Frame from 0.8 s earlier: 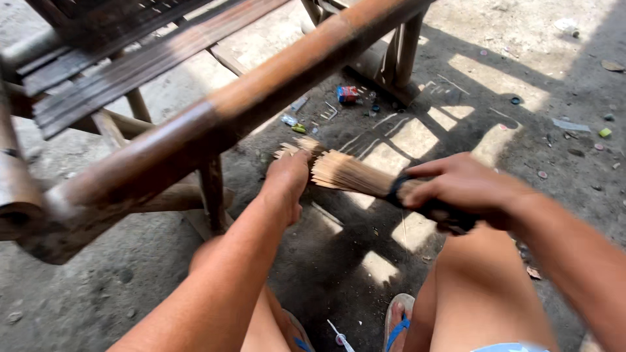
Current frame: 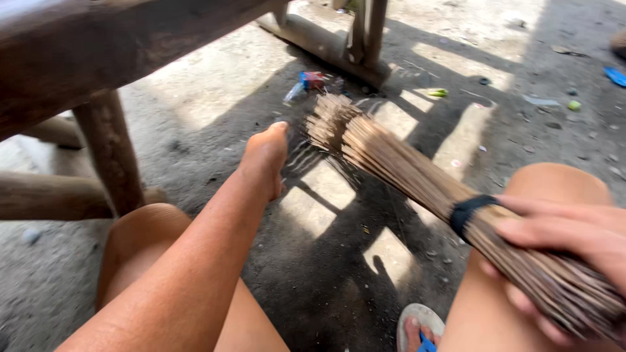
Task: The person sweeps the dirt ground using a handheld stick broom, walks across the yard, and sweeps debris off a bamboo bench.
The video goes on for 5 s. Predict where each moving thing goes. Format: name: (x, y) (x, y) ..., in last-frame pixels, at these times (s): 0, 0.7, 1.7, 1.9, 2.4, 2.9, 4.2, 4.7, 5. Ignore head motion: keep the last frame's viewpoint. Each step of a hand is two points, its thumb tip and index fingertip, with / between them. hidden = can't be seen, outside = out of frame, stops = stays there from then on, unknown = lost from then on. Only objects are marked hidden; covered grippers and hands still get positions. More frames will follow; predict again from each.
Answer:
handheld stick broom: (445, 198) (405, 137) outside (512, 47) outside outside outside outside outside
left hand: (279, 123)/(267, 143) (292, 129)/(278, 142) unknown
right hand: (485, 217)/(474, 196) (425, 139)/(421, 149) outside outside/(621, 69) outside outside outside unknown

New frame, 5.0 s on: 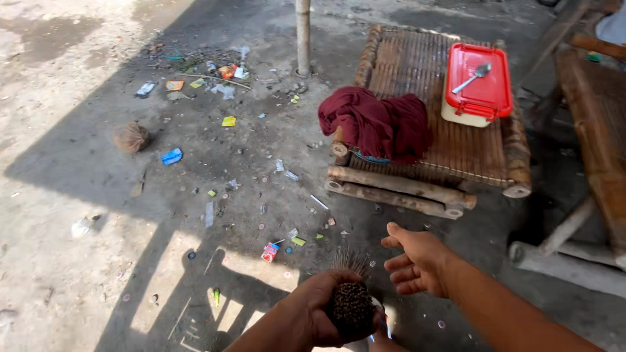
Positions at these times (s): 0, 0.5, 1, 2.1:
handheld stick broom: (349, 295) (260, 291) (373, 302) (425, 295)
left hand: (351, 276)/(356, 290) (257, 283)/(259, 289) (367, 283)/(370, 294) (430, 279)/(427, 290)
right hand: (392, 225)/(384, 247) (408, 281)/(404, 288) (442, 323)/(433, 328) (600, 318)/(573, 328)

